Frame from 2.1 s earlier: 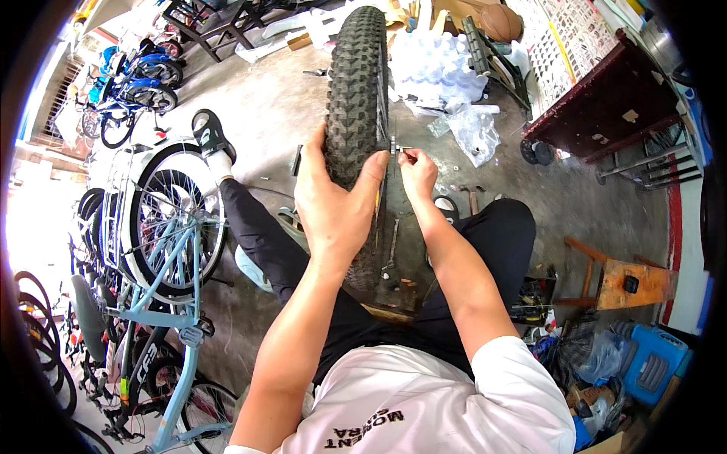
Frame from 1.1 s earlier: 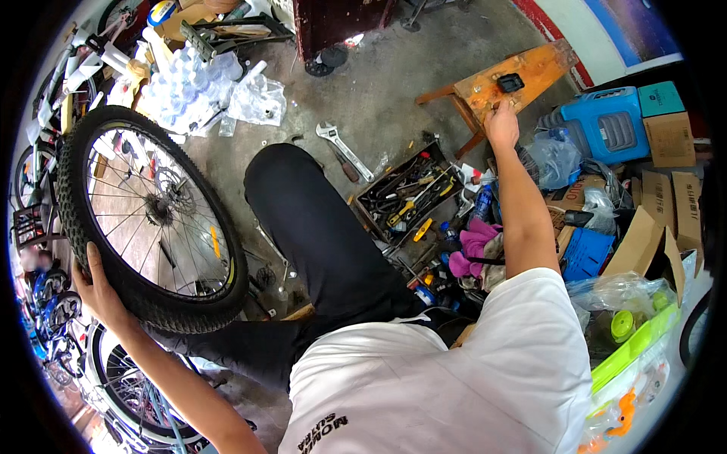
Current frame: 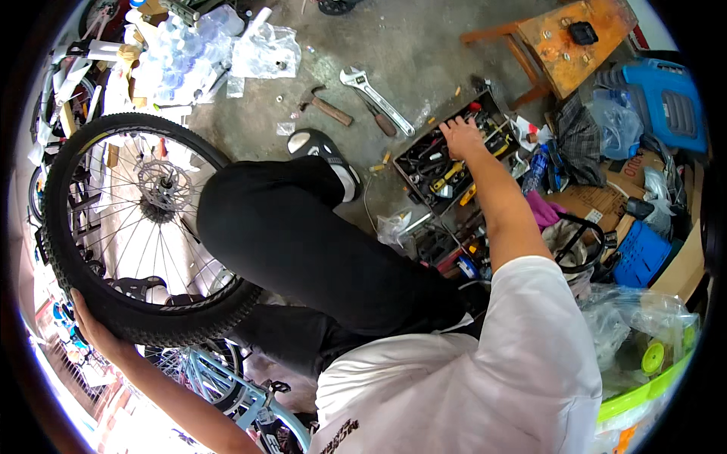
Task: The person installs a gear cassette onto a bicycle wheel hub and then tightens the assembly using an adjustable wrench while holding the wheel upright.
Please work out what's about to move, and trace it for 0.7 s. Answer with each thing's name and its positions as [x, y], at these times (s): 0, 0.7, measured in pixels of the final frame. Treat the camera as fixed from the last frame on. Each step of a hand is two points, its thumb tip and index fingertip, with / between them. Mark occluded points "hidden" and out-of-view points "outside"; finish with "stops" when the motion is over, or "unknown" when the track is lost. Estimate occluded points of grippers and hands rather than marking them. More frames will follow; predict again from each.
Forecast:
right hand: [453, 148]/[443, 127] [469, 155]/[467, 151]

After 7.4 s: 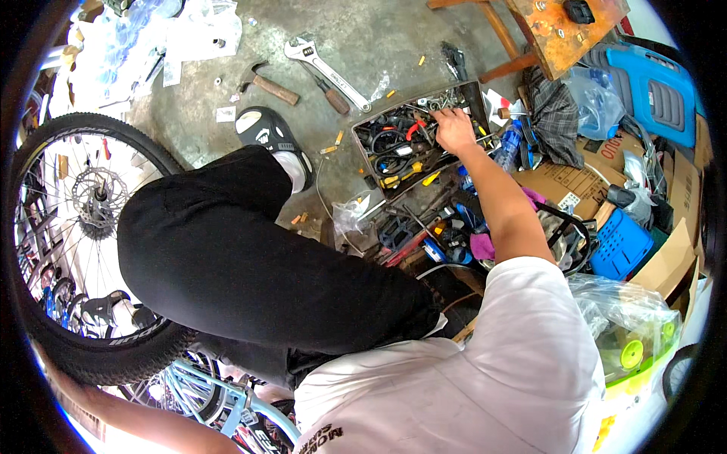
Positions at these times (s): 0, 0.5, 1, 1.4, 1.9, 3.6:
bicycle wheel with knobby black tire: hidden hidden [102, 246] [76, 269] [74, 310] [90, 220]
right hand: [440, 129]/[433, 115] [442, 114]/[450, 105] [445, 114]/[459, 104] [458, 117]/[462, 99] outside [481, 12]/[494, 3]

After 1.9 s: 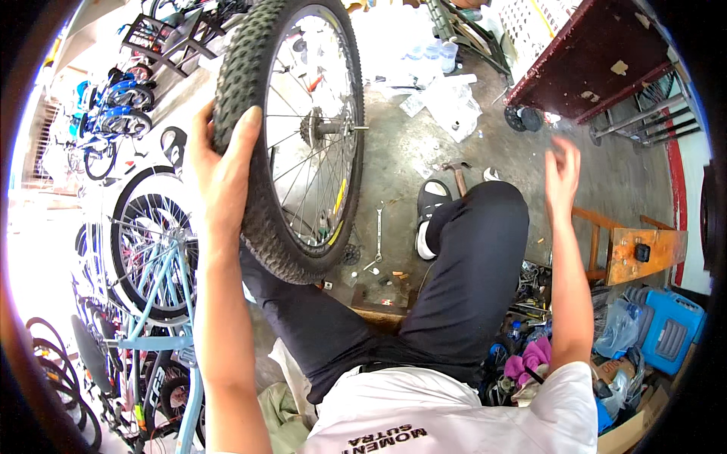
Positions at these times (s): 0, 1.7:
bicycle wheel with knobby black tire: [293, 136] [306, 113]
left hand: [251, 111]/[226, 102] [199, 73]/[201, 58]
right hand: [547, 154]/[551, 141] [598, 234]/[606, 232]

